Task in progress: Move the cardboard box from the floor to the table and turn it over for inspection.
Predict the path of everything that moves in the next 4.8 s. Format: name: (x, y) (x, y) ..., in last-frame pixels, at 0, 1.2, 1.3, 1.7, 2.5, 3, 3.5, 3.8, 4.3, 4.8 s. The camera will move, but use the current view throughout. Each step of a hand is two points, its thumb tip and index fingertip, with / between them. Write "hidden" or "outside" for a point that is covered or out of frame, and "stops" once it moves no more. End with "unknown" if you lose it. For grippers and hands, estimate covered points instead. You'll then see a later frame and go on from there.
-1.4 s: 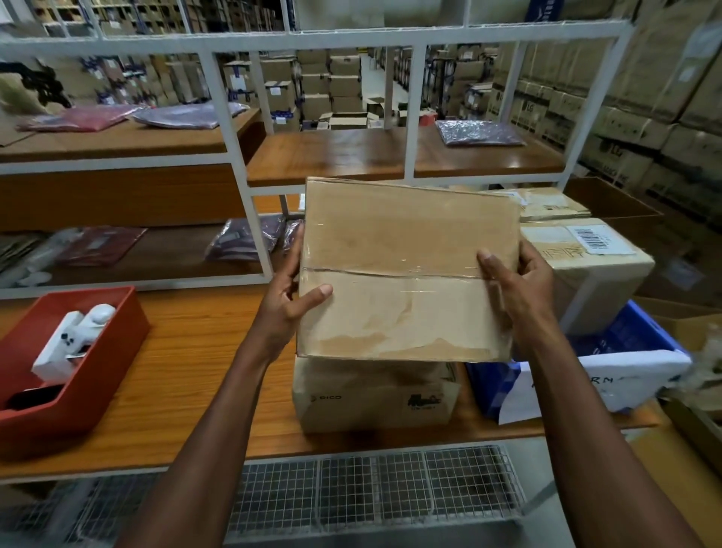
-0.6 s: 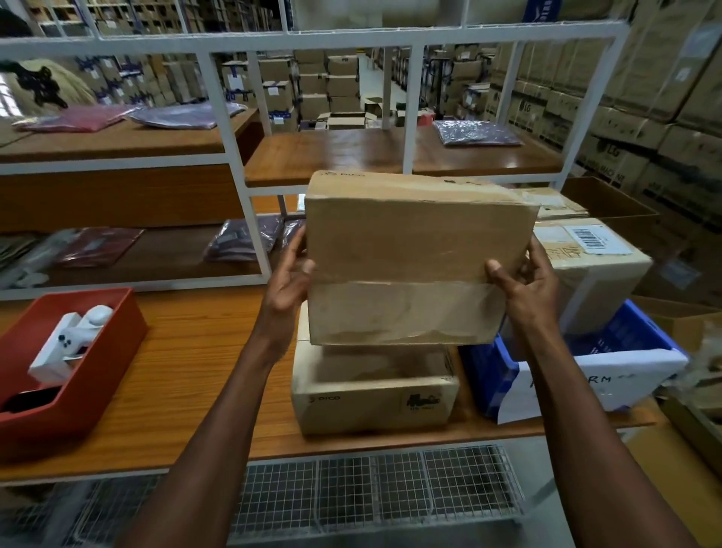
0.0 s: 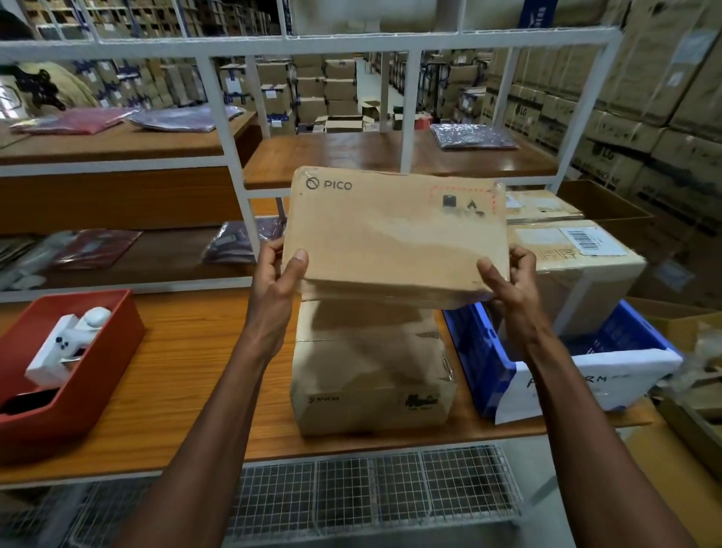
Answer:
brown PICO cardboard box: (395, 237) (370, 232) (369, 231) (367, 225) (364, 236) (364, 237) (364, 236) (365, 236) (363, 236) (358, 243)
left hand: (305, 254)/(297, 241) (306, 239)/(292, 224) (299, 232)/(291, 220) (296, 215)/(302, 210) (299, 229)/(308, 224) (300, 230)/(305, 222) (298, 229)/(304, 222) (300, 230)/(304, 223) (301, 231)/(297, 225) (300, 272)/(301, 259)
right hand: (479, 265)/(497, 246) (442, 227)/(447, 218) (440, 221)/(445, 215) (437, 214)/(422, 214) (428, 225)/(418, 225) (429, 227)/(418, 226) (426, 226)/(416, 227) (424, 224)/(416, 229) (425, 224)/(420, 228) (459, 272)/(455, 265)

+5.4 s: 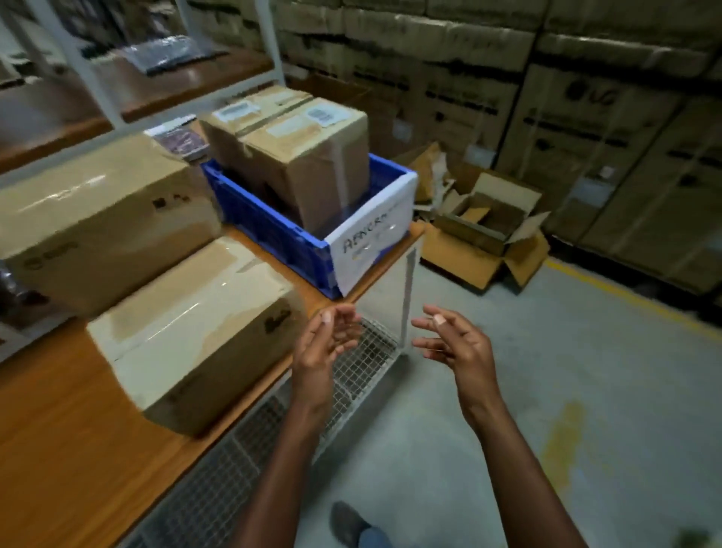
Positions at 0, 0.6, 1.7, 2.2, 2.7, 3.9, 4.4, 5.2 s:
worn cardboard box with pale tape patches: hidden outside outside outside outside outside outside (430, 347)
left hand: (332, 313)/(354, 310) outside outside outside outside outside outside (390, 433)/(343, 408)
right hand: (434, 318)/(425, 310) outside outside outside outside outside outside (501, 368)/(500, 296)

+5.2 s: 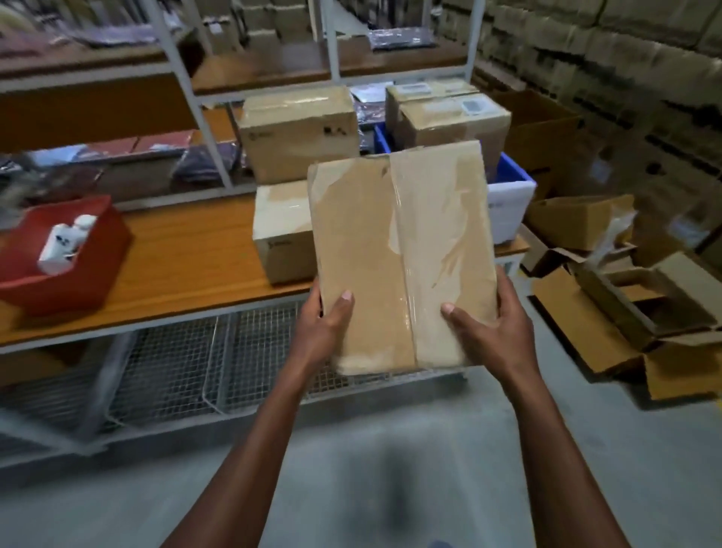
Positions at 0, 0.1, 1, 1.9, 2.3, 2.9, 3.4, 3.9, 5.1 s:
worn cardboard box with pale tape patches: (404, 258) (378, 229) (309, 137) (315, 130) (314, 136) (319, 142) (307, 128) (298, 103) (306, 144)
left hand: (346, 289)/(334, 268) (322, 262)/(311, 242) (285, 190)/(253, 162) (330, 115)/(319, 59) (319, 125)/(312, 70) (306, 125)/(250, 62) (286, 132)/(213, 78) (267, 135)/(226, 129) (275, 177)/(238, 159)
right hand: (448, 303)/(487, 261) (422, 270)/(458, 227) (356, 185)/(368, 148) (351, 182)/(372, 158) (347, 179)/(363, 173) (342, 175)/(367, 167) (343, 166)/(365, 157) (343, 123)/(362, 83) (335, 161)/(372, 135)

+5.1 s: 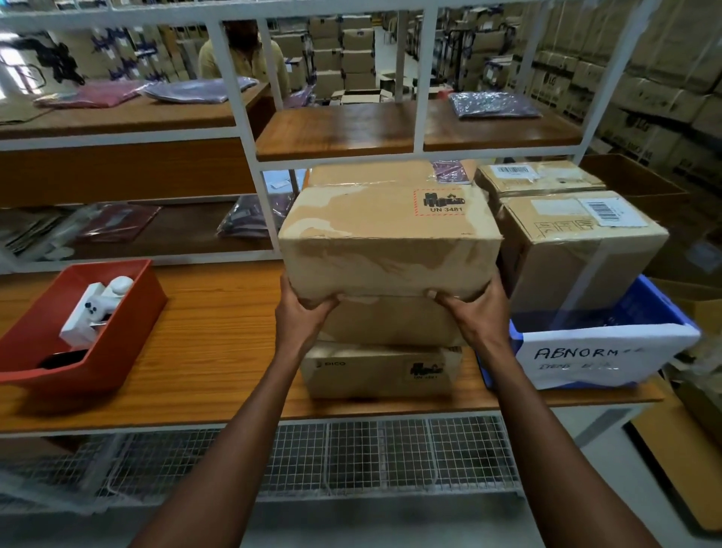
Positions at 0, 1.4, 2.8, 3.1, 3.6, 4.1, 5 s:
worn cardboard box with pale tape patches: (389, 260) (401, 249) (385, 289) (397, 261) (388, 249) (396, 275) (392, 275)
left hand: (342, 294)/(298, 263) (340, 314)/(309, 247) (355, 281)/(288, 231) (358, 305)/(339, 233) (337, 301)/(337, 236) (336, 262)/(323, 228) (362, 307)/(297, 285)
right hand: (427, 289)/(477, 253) (454, 271)/(483, 218) (427, 301)/(464, 220) (431, 264)/(462, 197) (424, 298)/(431, 220) (435, 256)/(436, 221) (435, 290)/(483, 263)

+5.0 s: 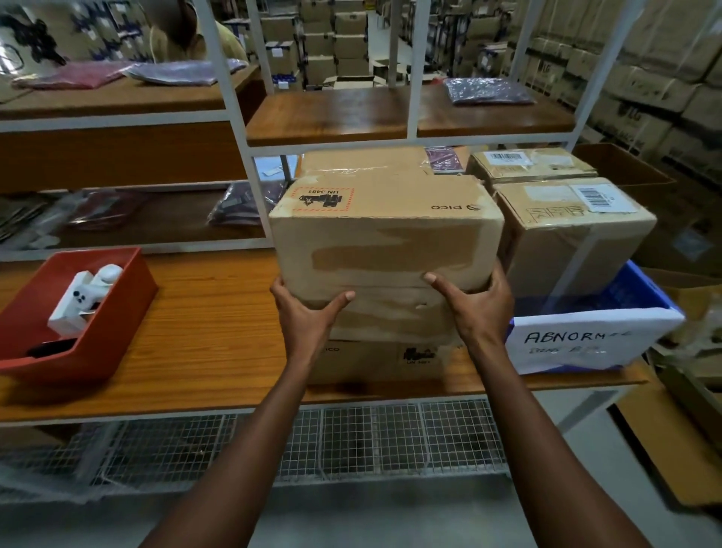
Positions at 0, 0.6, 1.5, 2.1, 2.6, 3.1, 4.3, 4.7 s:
worn cardboard box with pale tape patches: (386, 260) (374, 241) (393, 246) (383, 277) (384, 272) (399, 257) (398, 270) (397, 275)
left hand: (355, 291)/(290, 270) (335, 262)/(279, 257) (350, 313)/(320, 249) (340, 288)/(273, 236) (345, 302)/(262, 249) (340, 298)/(275, 227) (257, 232)/(281, 220) (306, 255)/(281, 200)
right hand: (428, 274)/(475, 248) (421, 272)/(483, 204) (446, 267)/(499, 198) (442, 280)/(460, 246) (451, 275)/(493, 233) (456, 282)/(498, 234) (466, 251)/(500, 213) (481, 249)/(507, 207)

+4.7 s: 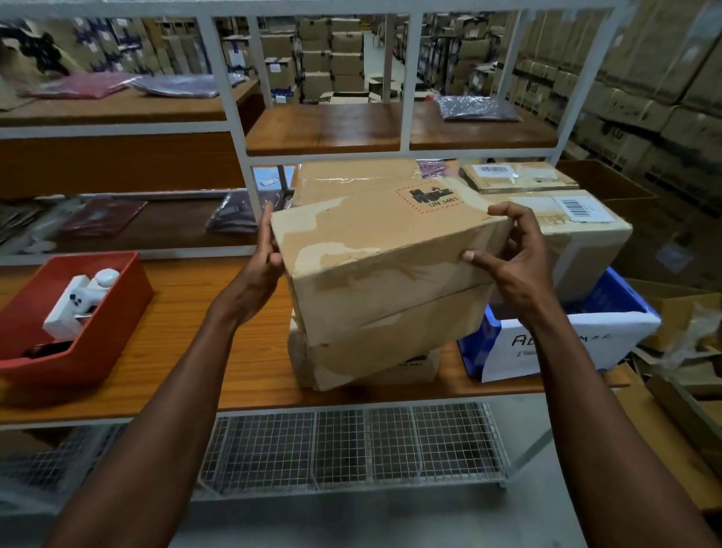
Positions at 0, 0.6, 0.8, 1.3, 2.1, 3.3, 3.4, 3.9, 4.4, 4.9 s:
worn cardboard box with pale tape patches: (389, 277) (369, 286) (365, 287) (378, 292) (396, 269) (394, 222) (395, 225) (379, 221) (412, 247) (405, 293)
left hand: (303, 257)/(279, 205) (297, 251)/(282, 190) (299, 262)/(289, 232) (350, 258)/(323, 229) (388, 270)/(317, 177) (375, 241)/(321, 172) (373, 254)/(324, 184) (361, 277)/(337, 219) (362, 243)/(320, 197) (398, 258)/(330, 179)
right hand: (467, 253)/(491, 214) (452, 236)/(455, 199) (448, 240)/(449, 205) (401, 291)/(440, 212) (430, 203)/(467, 168) (405, 238)/(453, 175) (405, 241)/(451, 183) (397, 253)/(436, 198) (428, 288)/(435, 215) (432, 256)/(484, 180)

